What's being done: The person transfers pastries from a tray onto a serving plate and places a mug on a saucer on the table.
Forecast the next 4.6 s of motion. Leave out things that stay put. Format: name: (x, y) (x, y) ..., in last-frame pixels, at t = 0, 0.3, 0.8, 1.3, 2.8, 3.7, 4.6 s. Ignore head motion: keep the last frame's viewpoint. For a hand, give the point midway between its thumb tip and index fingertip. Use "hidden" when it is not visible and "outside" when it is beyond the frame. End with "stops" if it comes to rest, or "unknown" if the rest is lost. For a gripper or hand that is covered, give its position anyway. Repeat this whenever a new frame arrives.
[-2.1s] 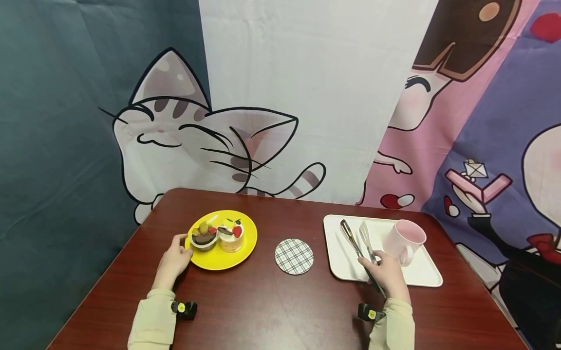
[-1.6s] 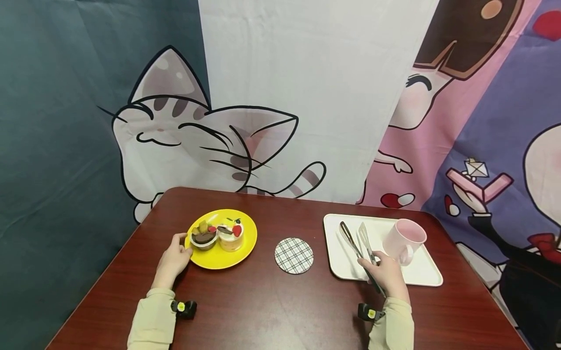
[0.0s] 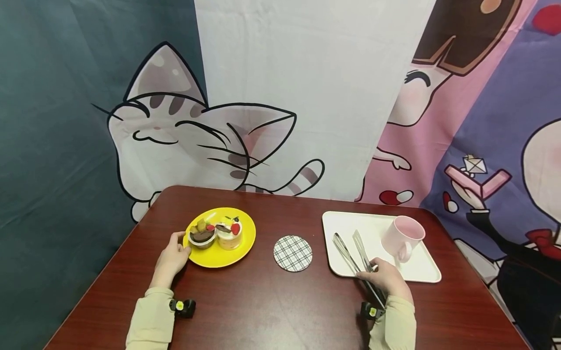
pink mug: (403, 236) (403, 236) (403, 236) (403, 236) (403, 237) (404, 243) (413, 250)
right hand: (364, 273) (363, 275) (364, 273) (370, 264) (412, 249) (408, 259) (428, 263)

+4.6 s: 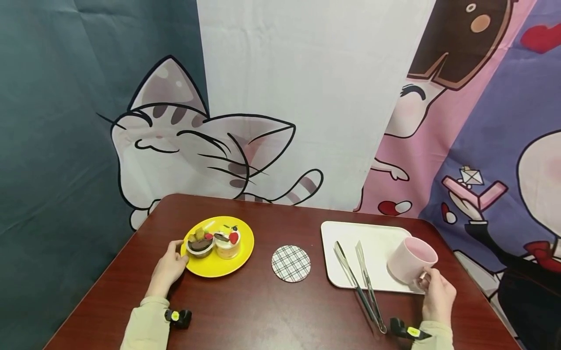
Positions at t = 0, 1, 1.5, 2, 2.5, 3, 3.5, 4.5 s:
pink mug: (412, 260) (413, 249) (412, 247) (407, 245) (401, 244) (393, 243) (390, 240) (367, 236)
right hand: (427, 273) (432, 266) (430, 263) (426, 262) (420, 260) (413, 259) (411, 257) (389, 252)

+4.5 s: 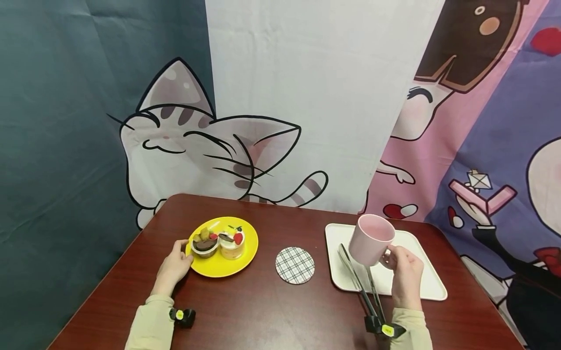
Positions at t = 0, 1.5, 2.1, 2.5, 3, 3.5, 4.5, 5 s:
pink mug: (372, 239) (338, 239) (325, 235) (319, 234) (302, 239) (297, 247) stops
right hand: (394, 256) (363, 254) (346, 250) (331, 252) (313, 259) (308, 265) (311, 270) (311, 270)

